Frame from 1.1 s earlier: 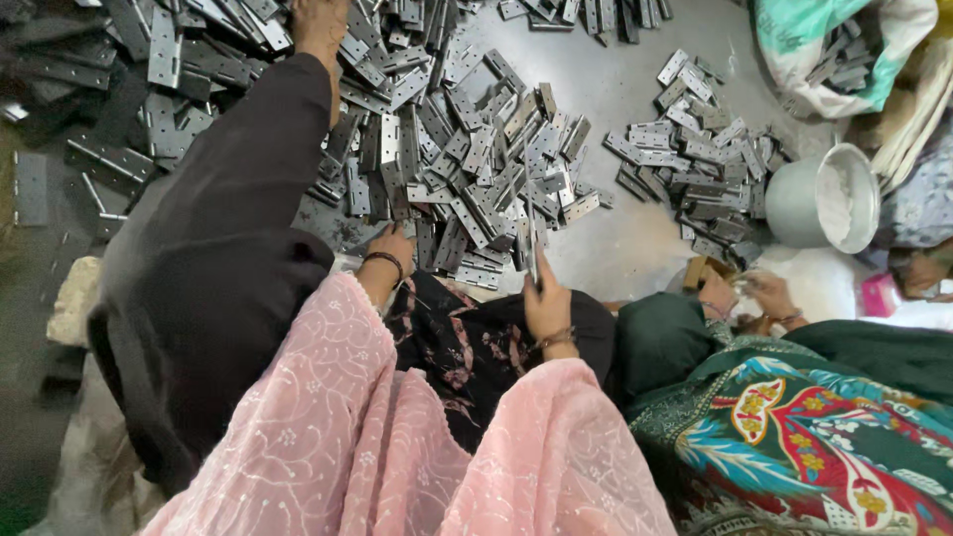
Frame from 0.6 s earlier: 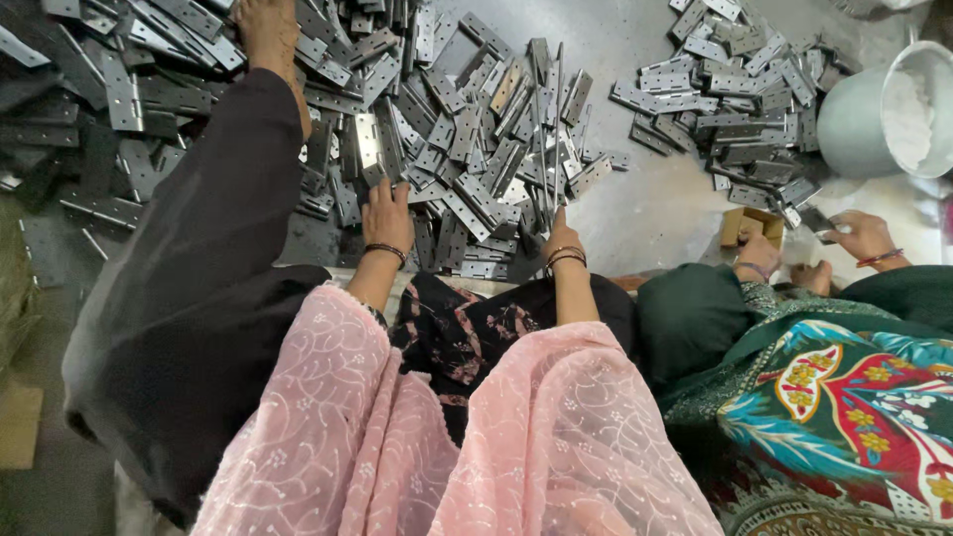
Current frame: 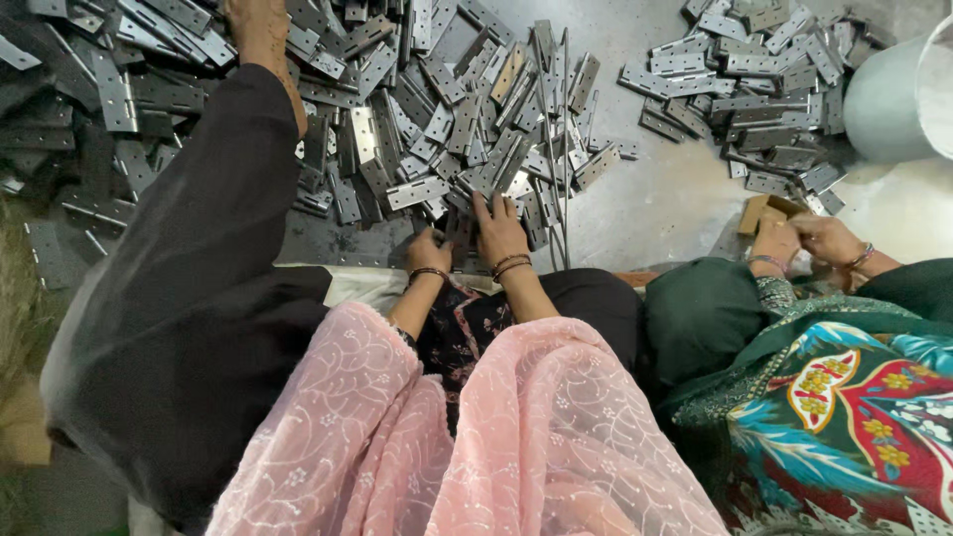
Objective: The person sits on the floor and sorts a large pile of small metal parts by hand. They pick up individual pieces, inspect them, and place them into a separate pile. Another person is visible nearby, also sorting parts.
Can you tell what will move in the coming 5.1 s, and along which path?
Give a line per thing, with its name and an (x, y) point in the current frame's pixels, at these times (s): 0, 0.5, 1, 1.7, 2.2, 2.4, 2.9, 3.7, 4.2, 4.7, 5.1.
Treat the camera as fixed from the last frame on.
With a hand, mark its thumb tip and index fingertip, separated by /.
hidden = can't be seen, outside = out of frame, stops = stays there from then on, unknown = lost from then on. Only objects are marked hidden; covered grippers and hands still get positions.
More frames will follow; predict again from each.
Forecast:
steel hinge: hidden (433, 206) (437, 210) (447, 181) hidden hidden hidden hidden hidden hidden hidden
steel hinge: (488, 185) (498, 194) (515, 194) (555, 189) (561, 199) (556, 200) (532, 180) hidden hidden hidden hidden
stack of steel hinges: hidden hidden hidden hidden hidden hidden hidden hidden (479, 224) (462, 236) (461, 235)
left hand: (451, 243)/(438, 236) (425, 221)/(421, 212) (450, 225)/(423, 212) (458, 203)/(446, 177) (514, 191)/(504, 154) (505, 172)/(501, 146) (485, 175)/(479, 164) (451, 230)/(440, 202) (441, 208)/(429, 181) (416, 209)/(415, 188) (442, 178)/(431, 151)
right hand: (485, 229)/(478, 190) (514, 210)/(518, 207) (529, 205)/(523, 197) (574, 183)/(546, 179) (575, 188)/(566, 181) (569, 185)/(570, 182) (523, 191)/(533, 188) (488, 241)/(490, 214) (498, 230)/(503, 211) (477, 249)/(476, 236) (478, 244)/(479, 231)

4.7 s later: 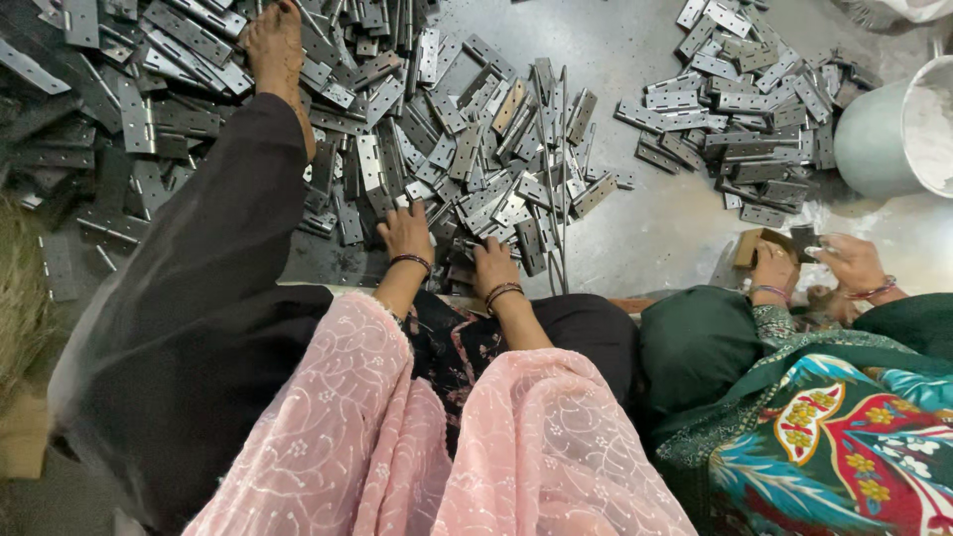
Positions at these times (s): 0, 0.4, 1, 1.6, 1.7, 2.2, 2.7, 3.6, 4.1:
stack of steel hinges: (465, 256) (463, 255) (496, 208) (495, 205) (496, 206) (497, 207) (484, 214) (472, 220) (475, 216)
shiny steel hinge: hidden hidden hidden (473, 187) (473, 191) (462, 195) (449, 212) (470, 229) (467, 211)
left hand: (419, 229)/(419, 209) (445, 199)/(435, 173) (484, 161)/(435, 129) (469, 218)/(456, 165) (470, 223)/(454, 169) (464, 226)/(437, 204) (454, 238)/(431, 210) (467, 238)/(452, 190) (467, 230)/(458, 195)
right hand: (479, 269)/(478, 255) (480, 263)/(481, 251) (504, 208)/(505, 204) (494, 221)/(502, 205) (490, 222)/(502, 204) (481, 225)/(502, 208) (473, 239)/(493, 220) (482, 238)/(498, 202) (479, 232)/(494, 200)

